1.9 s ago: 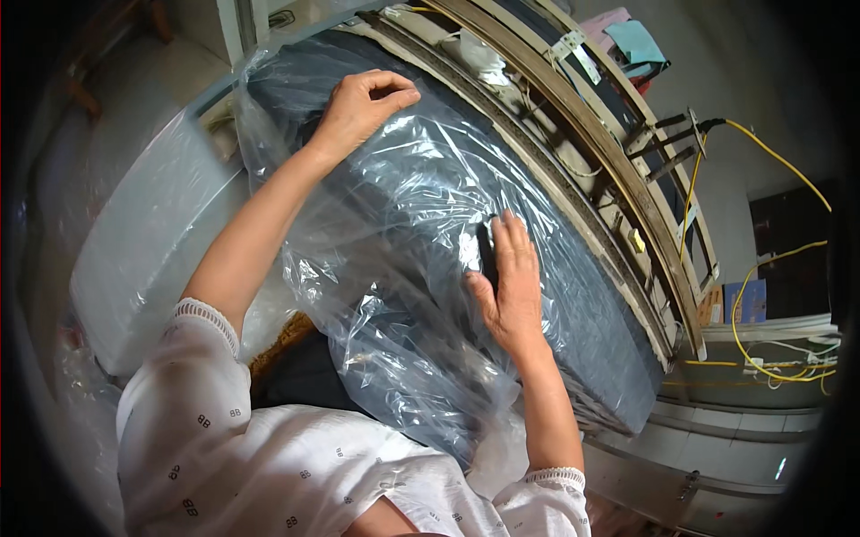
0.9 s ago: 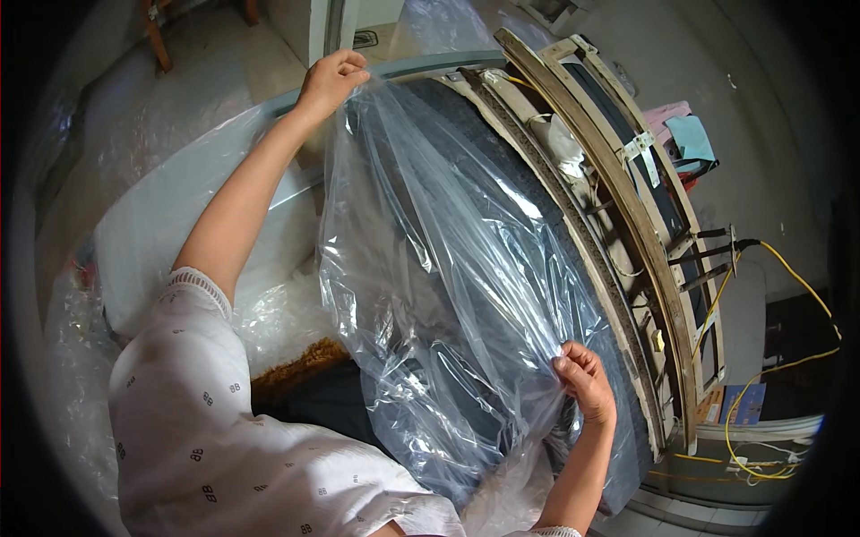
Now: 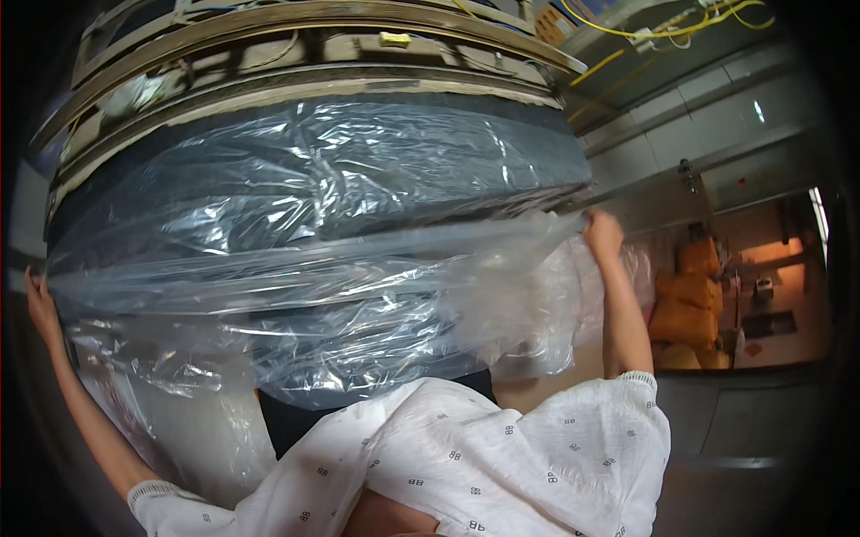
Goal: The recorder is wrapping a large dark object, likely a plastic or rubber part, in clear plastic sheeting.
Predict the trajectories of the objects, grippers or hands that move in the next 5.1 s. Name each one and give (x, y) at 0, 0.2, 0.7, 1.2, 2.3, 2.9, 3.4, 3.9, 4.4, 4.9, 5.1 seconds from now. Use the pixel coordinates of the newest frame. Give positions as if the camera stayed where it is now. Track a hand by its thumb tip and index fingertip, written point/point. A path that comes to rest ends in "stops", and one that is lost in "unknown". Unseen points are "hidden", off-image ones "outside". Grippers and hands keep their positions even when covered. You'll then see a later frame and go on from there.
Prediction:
large clear plastic sheet: (343, 255) (372, 241) (374, 236) (365, 241) (284, 237) (268, 219) (295, 206) (389, 229) (427, 215) (427, 205) (413, 209)
right hand: (591, 220)/(588, 215) (622, 152)/(620, 144) (518, 153)/(529, 124) (505, 141)/(508, 138) (542, 91)/(543, 94) (551, 90)/(560, 96) (558, 87)/(557, 86) (522, 173)/(528, 147) (553, 142)/(555, 142) (588, 112)/(593, 110) (543, 138)/(540, 132)

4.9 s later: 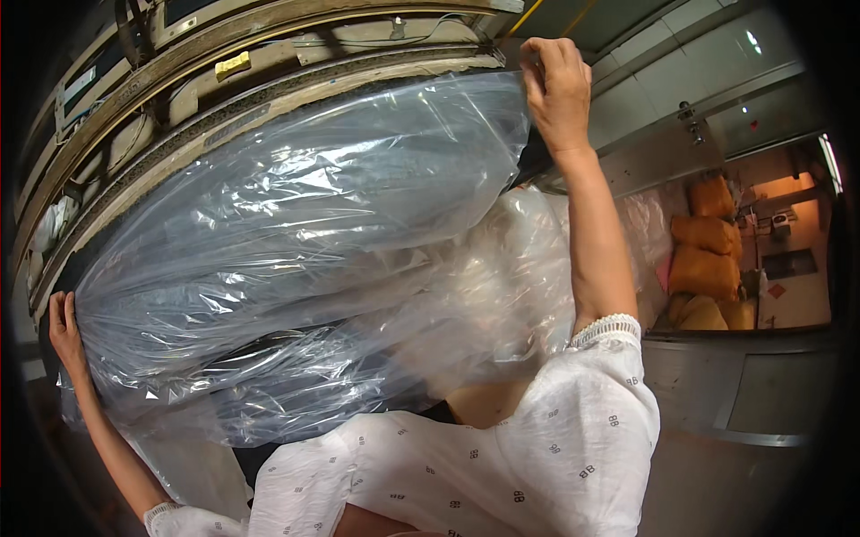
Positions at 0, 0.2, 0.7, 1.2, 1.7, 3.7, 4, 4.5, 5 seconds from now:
large clear plastic sheet: (309, 255) (302, 259) (281, 283) (291, 302) (241, 287) (189, 301) (206, 286) (152, 386) (141, 378)
left hand: (66, 301)/(61, 294) (65, 319)/(59, 313) (62, 390)/(61, 388) (98, 443)/(93, 436) (44, 294)/(45, 290) (133, 405)/(120, 407) (133, 410)/(122, 412) (123, 461)/(116, 454) (252, 478)/(233, 473)
right hand: (522, 63)/(529, 59) (458, 118)/(459, 109) (416, 142)/(423, 112) (421, 97)/(424, 90) (434, 52)/(437, 52) (301, 200)/(282, 158) (307, 146)/(295, 112) (238, 443)/(206, 418) (225, 115)/(208, 72)

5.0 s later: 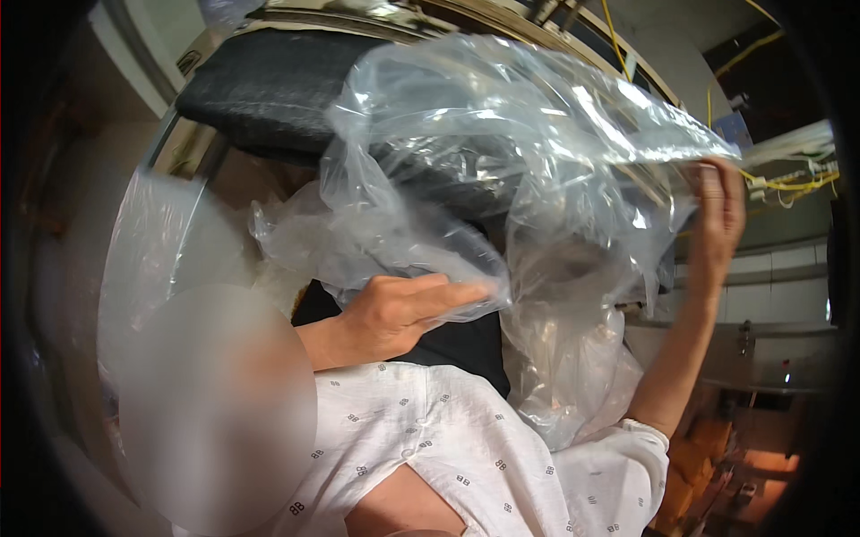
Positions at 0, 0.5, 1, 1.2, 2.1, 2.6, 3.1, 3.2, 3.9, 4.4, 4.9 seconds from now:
large clear plastic sheet: (490, 168) (552, 201) (558, 211) (542, 214) (569, 302) (543, 264) (446, 207) (443, 194) (404, 156) (368, 141) (460, 229)
left hand: (434, 316)/(481, 289) (503, 300)/(510, 248) (478, 227)/(491, 211) (285, 224)/(271, 180) (233, 36)/(229, 34) (164, 73)/(161, 70) (229, 43)/(232, 43) (243, 37)/(245, 40) (230, 20)/(231, 23) (228, 28)/(230, 30) (210, 32)/(210, 29)
right hand: (697, 180)/(693, 159) (520, 245)/(520, 223) (542, 234)/(566, 204) (531, 266)/(537, 255) (736, 386)/(730, 389) (663, 250)/(667, 248) (684, 232)/(688, 234) (678, 200)/(680, 195) (290, 199)/(292, 169) (647, 191)/(625, 174) (604, 300)/(589, 282)

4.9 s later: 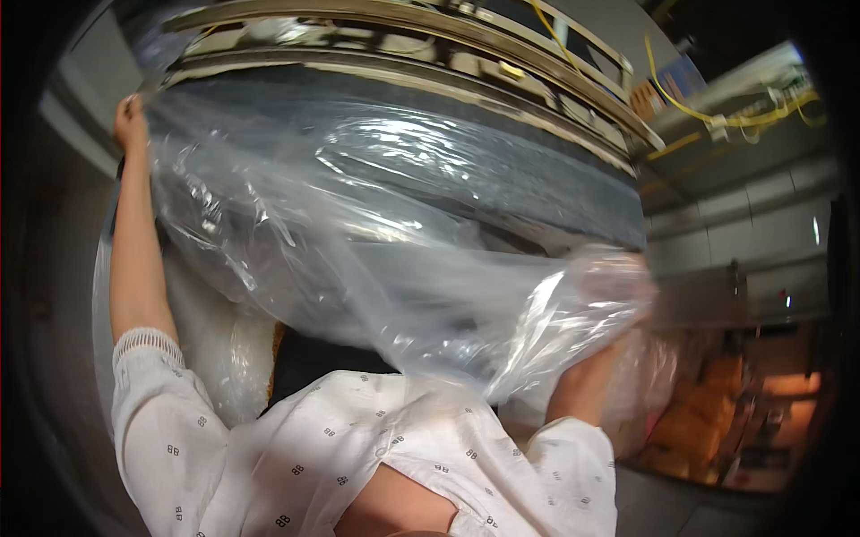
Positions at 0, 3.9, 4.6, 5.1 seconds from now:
large clear plastic sheet: (396, 242) (420, 188) (383, 177) (373, 171)
left hand: (135, 96)/(135, 93) (155, 74)/(152, 75) (204, 55)/(196, 61) (156, 73)/(160, 77)
right hand: (562, 281)/(545, 265) (655, 165)/(657, 164) (634, 165)/(638, 170) (651, 163)/(645, 167)

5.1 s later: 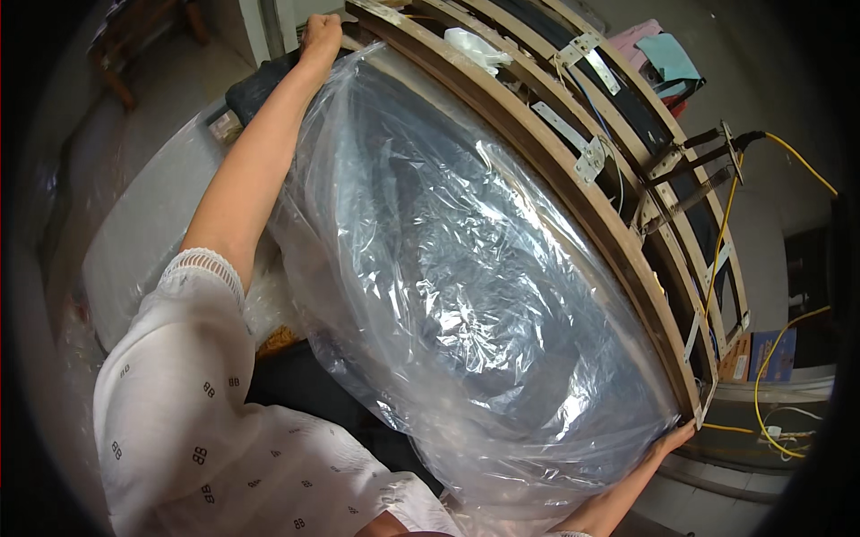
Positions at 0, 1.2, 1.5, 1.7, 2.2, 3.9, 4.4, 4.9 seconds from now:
large clear plastic sheet: (464, 289) (424, 287) (428, 291) (420, 290) (357, 428) (459, 358) (484, 401) (502, 450)
left hand: (331, 18)/(334, 24) (296, 72)/(294, 66) (268, 65)/(280, 64) (261, 76)/(273, 66) (244, 262)/(257, 164) outside (560, 342)/(577, 315) (558, 339)/(559, 329)
right hand: (697, 418)/(690, 416) (658, 452)/(654, 453) (657, 453)/(654, 453) (662, 440)/(673, 444) (325, 264)/(329, 221) (559, 440)/(571, 442) (612, 442)/(629, 437) (567, 493)/(576, 499)

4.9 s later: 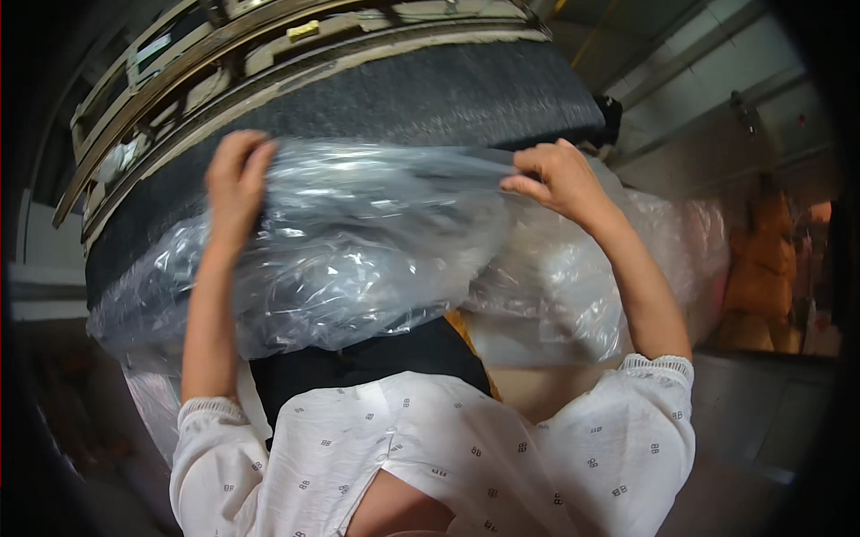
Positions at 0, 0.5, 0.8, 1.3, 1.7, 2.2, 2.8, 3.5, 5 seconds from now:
large clear plastic sheet: (370, 242) (417, 246) (414, 214) (300, 247) (300, 251) (242, 282) (285, 281) (365, 224) (303, 236)
left hand: (266, 151)/(262, 147) (73, 321)/(71, 322) (94, 324)/(95, 328) (103, 272)/(103, 273) (84, 263)/(85, 261) (86, 251)/(86, 250) (107, 235)/(104, 234) (94, 297)/(93, 297) (81, 378)/(79, 371)
right hand: (514, 185)/(536, 178) (680, 127)/(679, 129) (585, 64)/(587, 52) (588, 68)/(588, 64) (417, 248)/(437, 266) (607, 282)/(544, 235) (775, 198)/(774, 187) (501, 124)/(516, 98) (474, 9)/(474, 6)

